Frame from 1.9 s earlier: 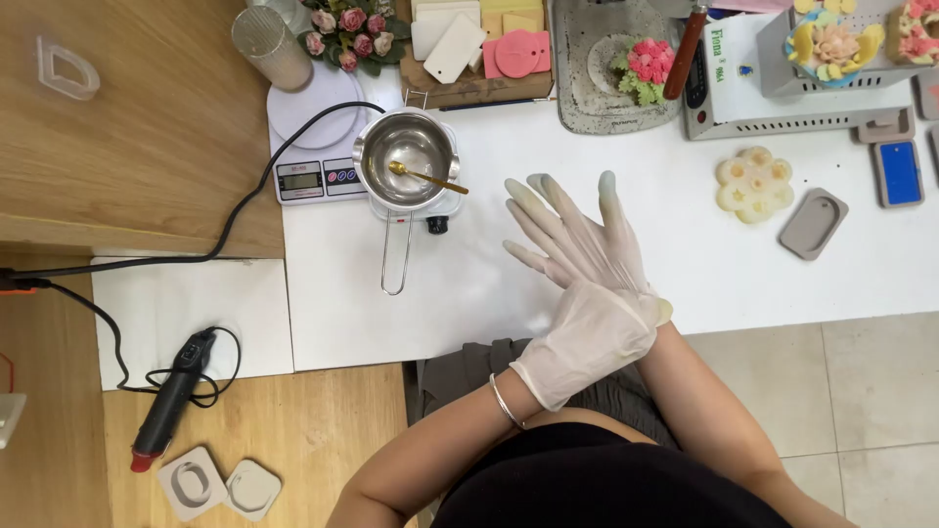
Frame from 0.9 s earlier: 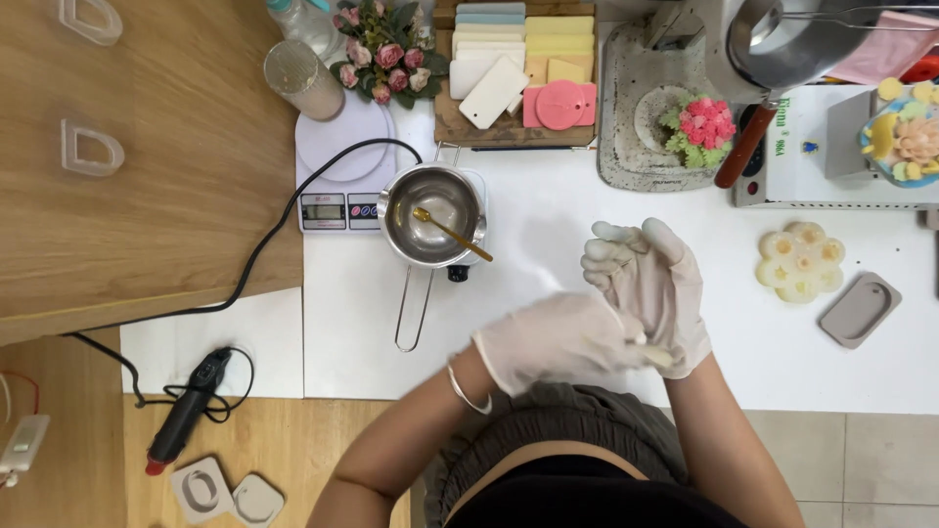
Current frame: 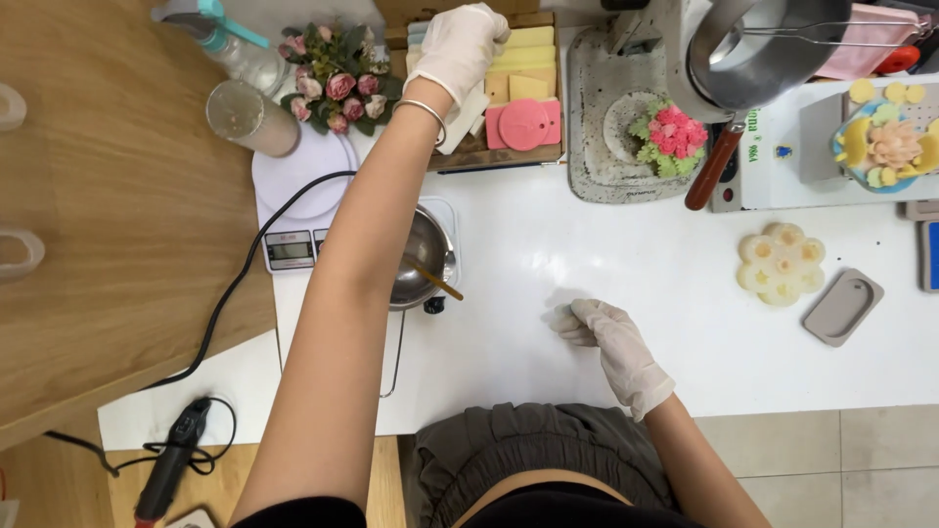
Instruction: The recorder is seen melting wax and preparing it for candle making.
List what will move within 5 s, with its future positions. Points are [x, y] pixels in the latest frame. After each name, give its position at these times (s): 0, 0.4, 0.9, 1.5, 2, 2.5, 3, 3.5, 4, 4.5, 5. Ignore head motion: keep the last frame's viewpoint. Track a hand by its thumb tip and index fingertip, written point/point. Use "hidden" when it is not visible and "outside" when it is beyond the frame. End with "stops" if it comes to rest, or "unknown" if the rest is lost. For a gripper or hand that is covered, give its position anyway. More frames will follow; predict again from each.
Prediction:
yellow wax slab: hidden hidden [525, 33] [435, 211] [403, 335] [407, 299] [404, 284] [408, 279] [427, 242] [439, 211] [432, 240]
left hand: [504, 34]/[502, 34] [510, 63]/[506, 56] [511, 56]/[497, 53] [417, 92]/[500, 208] [404, 250]/[460, 259] [432, 242]/[435, 228] [418, 246]/[421, 235] [423, 239]/[429, 233] [433, 197]/[431, 198] [438, 178]/[442, 175] [425, 214]/[434, 183]
right hand: [578, 303]/[562, 317] [577, 299]/[566, 314] [576, 299]/[563, 314] [593, 223]/[568, 217] [417, 259]/[420, 244] [432, 224]/[427, 213] [437, 239]/[440, 224] [434, 235]/[432, 219] [427, 228]/[411, 205] [449, 186]/[438, 173] [447, 210]/[429, 190]

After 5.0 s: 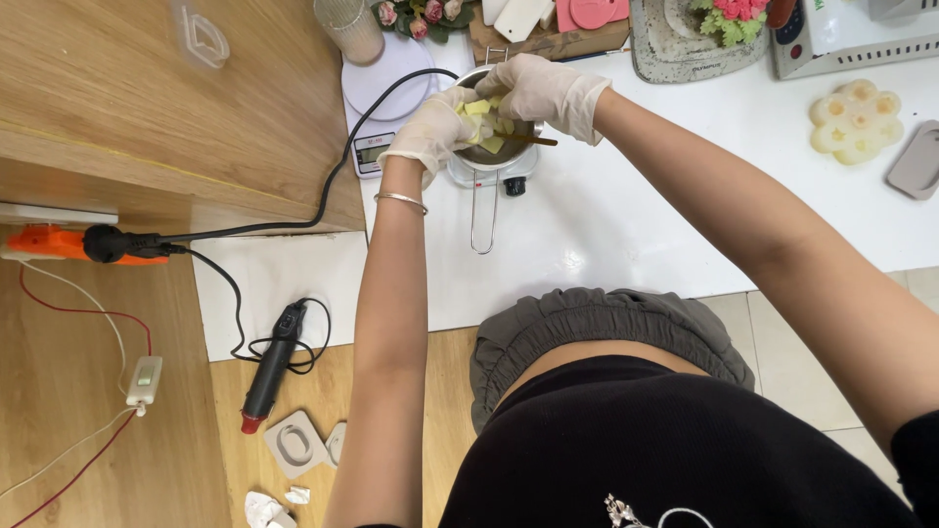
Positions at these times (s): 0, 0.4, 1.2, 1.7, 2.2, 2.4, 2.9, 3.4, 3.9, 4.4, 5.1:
gold spoon: [525, 138] [525, 138] [525, 138] [525, 138] [525, 138] [512, 127] [493, 121] [498, 107] [503, 128] [513, 129] [509, 73]
round pink wax disc: [593, 7] [593, 7] [593, 7] [593, 7] [593, 7] [593, 7] [593, 7] [593, 7] [593, 7] [593, 7] outside
pink rectangular wax slab: [591, 13] [591, 13] [591, 13] [591, 13] [591, 13] [591, 13] [591, 13] [591, 13] [591, 13] [591, 13] outside
left hand: [480, 128]/[486, 100] [494, 111]/[494, 86] [487, 90]/[489, 88] [503, 91]/[482, 87] [485, 80]/[490, 71] [436, 109]/[449, 109] [520, 172]/[542, 192] [518, 174]/[533, 196] [522, 175]/[537, 197] [524, 175]/[537, 197] [490, 166]/[455, 157]
right hand: [500, 114]/[481, 99] [500, 112]/[496, 98] [500, 86]/[498, 73] [509, 89]/[499, 79] [511, 92]/[511, 88] [534, 126]/[554, 114] [508, 102]/[509, 102] [543, 104]/[546, 100] [544, 123]/[538, 123] [545, 131]/[535, 127] outside

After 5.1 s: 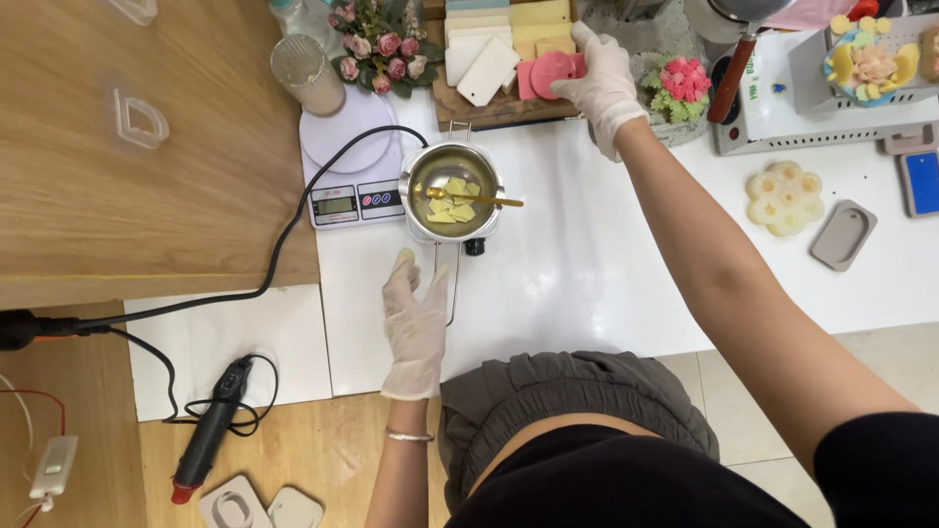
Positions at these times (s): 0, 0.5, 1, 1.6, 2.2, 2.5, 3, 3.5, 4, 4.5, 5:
round pink wax disc: [555, 73] [544, 62] [539, 42] [576, 92] [637, 173] [596, 188] [603, 180] stops
pink rectangular wax slab: [546, 81] [529, 65] [525, 65] [554, 80] [581, 175] [593, 244] [579, 270] [576, 269] [587, 265] [584, 272] [560, 273]
small light pink wax piece: hidden hidden hidden [555, 58] [555, 58] [555, 58] [548, 68] [577, 54] [628, 144] stops
small green wax piece: hidden hidden hidden [557, 60] [557, 60] [557, 60] [551, 68] [592, 67] [647, 153] hidden hidden
stack of orange and peach wax slabs: hidden hidden hidden [547, 47] [547, 47] [547, 47] [547, 47] [547, 47] [547, 47] [547, 47] [543, 72]
left hand: [447, 270]/[409, 255] [434, 233]/[433, 224] [471, 222]/[467, 217] [501, 198]/[491, 179] [585, 197]/[548, 207] [599, 260]/[574, 249] [590, 286]/[566, 274] [586, 286]/[562, 275] [593, 281]/[571, 270] [590, 286]/[568, 278] [561, 291]/[544, 286]
right hand: [557, 85]/[578, 27] [543, 87]/[552, 56] [534, 65]/[547, 50] [578, 94]/[587, 96] [643, 179]/[642, 168] [599, 189]/[606, 170] [545, 87]/[553, 61] [580, 68]/[584, 56] [639, 147]/[634, 140] [637, 132]/[640, 108] [546, 103]/[551, 58]

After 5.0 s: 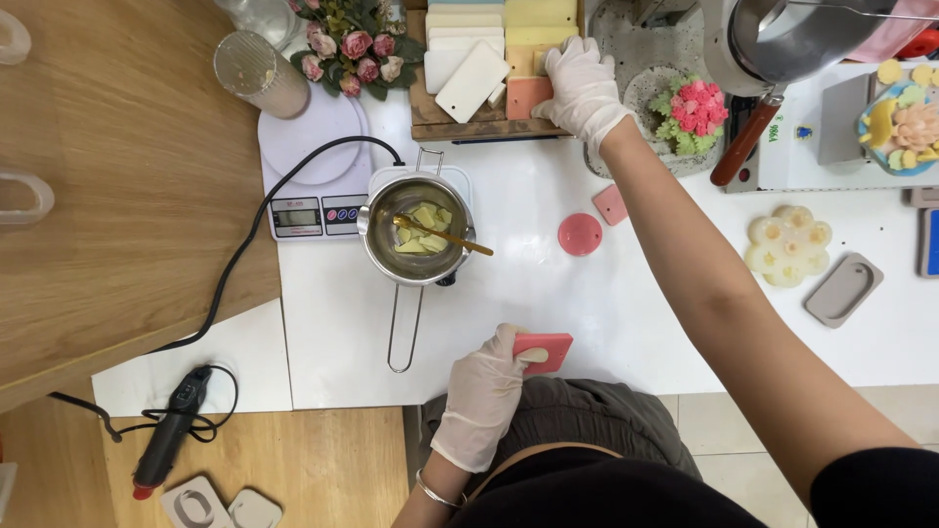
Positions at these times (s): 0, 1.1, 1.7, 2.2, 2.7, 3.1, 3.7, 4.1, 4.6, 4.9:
pink rectangular wax slab: [541, 352] [564, 276] [581, 253] stops
stack of orange and peach wax slabs: [538, 97] [549, 82] [603, 177] [624, 176] [627, 164] [613, 119] [582, 47] [587, 54] [582, 56] [578, 60]
stack of yellow wax slabs: [540, 22] [540, 22] [540, 22] [561, 36] [568, 37] [567, 41] [585, 21] [593, 20] [580, 30] [573, 48]
left hand: [540, 349]/[522, 339] [557, 280]/[537, 256] [563, 62]/[545, 78] [536, 99]/[539, 32] [541, 88]/[541, 5] [545, 82]/[546, 22] [528, 49]/[583, 4] [552, 89]/outside [553, 68]/outside [541, 66]/[565, 9]
right hand: [537, 116]/[547, 67] [545, 92]/[562, 59] [591, 178]/[602, 167] [611, 197]/[614, 183] [610, 192]/[607, 185] [593, 150]/[592, 130] [579, 66]/[580, 36] [571, 72]/[594, 28] [560, 84]/outside [562, 85]/[582, 19]

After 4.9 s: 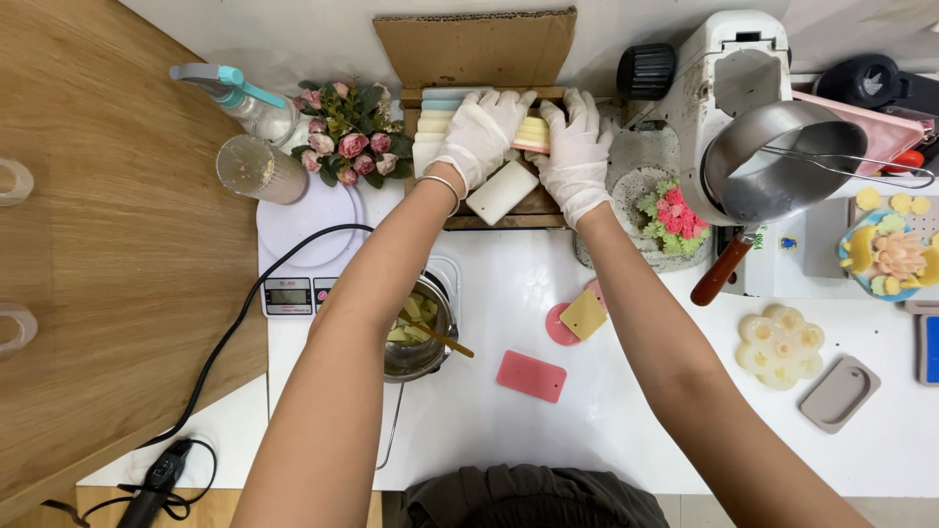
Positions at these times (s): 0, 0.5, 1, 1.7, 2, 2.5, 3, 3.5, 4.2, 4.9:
stack of orange and peach wax slabs: [534, 147] [532, 114] [510, 92] [518, 77] [520, 78] [515, 74] [517, 76] [511, 83] [457, 100] [457, 100]
stack of yellow wax slabs: [533, 131] [555, 101] [531, 112] [523, 106] [525, 106] [518, 99] [521, 102] [513, 115] [479, 125] [479, 125]
white wax slab: [502, 192] [502, 192] [502, 192] [502, 192] [502, 192] [502, 192] [502, 192] [502, 192] [452, 192] [411, 174]
left hand: [508, 141]/[529, 89] [556, 102]/[544, 77] [526, 141]/[517, 94] [502, 128]/[538, 58] [502, 138]/[542, 60] [497, 127]/[524, 57] [481, 116]/[503, 72] [485, 115]/[492, 92] [396, 182]/[379, 127] [408, 198]/[401, 88]
right hand: [531, 158]/[546, 99] [537, 129]/[581, 95] [578, 107]/[589, 81] [534, 100]/[545, 84] [544, 118]/[563, 94] [529, 126]/[555, 77] [537, 114]/[562, 71] [529, 118]/[557, 71] [484, 190]/[459, 177] [444, 196]/[445, 129]

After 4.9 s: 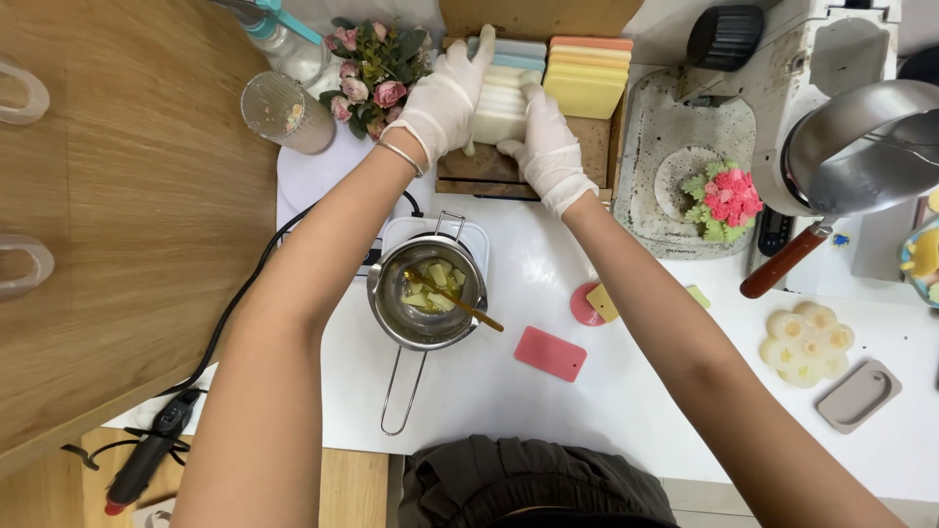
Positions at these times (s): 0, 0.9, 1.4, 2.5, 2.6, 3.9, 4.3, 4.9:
round pink wax disc: [590, 304] [590, 304] [590, 304] [653, 299] [647, 304] [664, 301] [710, 294] [702, 322]
pink rectangular wax slab: [550, 353] [550, 353] [550, 353] [646, 242] [628, 176] [584, 87] [664, 164] [664, 164]
small light pink wax piece: [666, 267] [666, 267] [666, 267] [666, 267] [666, 267] [666, 267] [666, 267] [651, 254]
white wax slab: [496, 123] [523, 118] stops
small white wax chunk: hidden [532, 158] [502, 154] [511, 191] stops
left hand: [467, 149]/[487, 24] [444, 95]/[466, 3] [462, 178]/[421, 93] [639, 242]/[623, 218] [625, 173]/[616, 147] [566, 64]/[551, 70] [668, 151]/[637, 119] [649, 240]/[645, 228]
right hand: [503, 153]/[521, 80] [525, 162]/[534, 151] [500, 104]/[500, 104] [646, 290]/[652, 271] [640, 295]/[645, 276] [668, 294]/[677, 279] [725, 304]/[728, 291] [720, 328]/[719, 319]

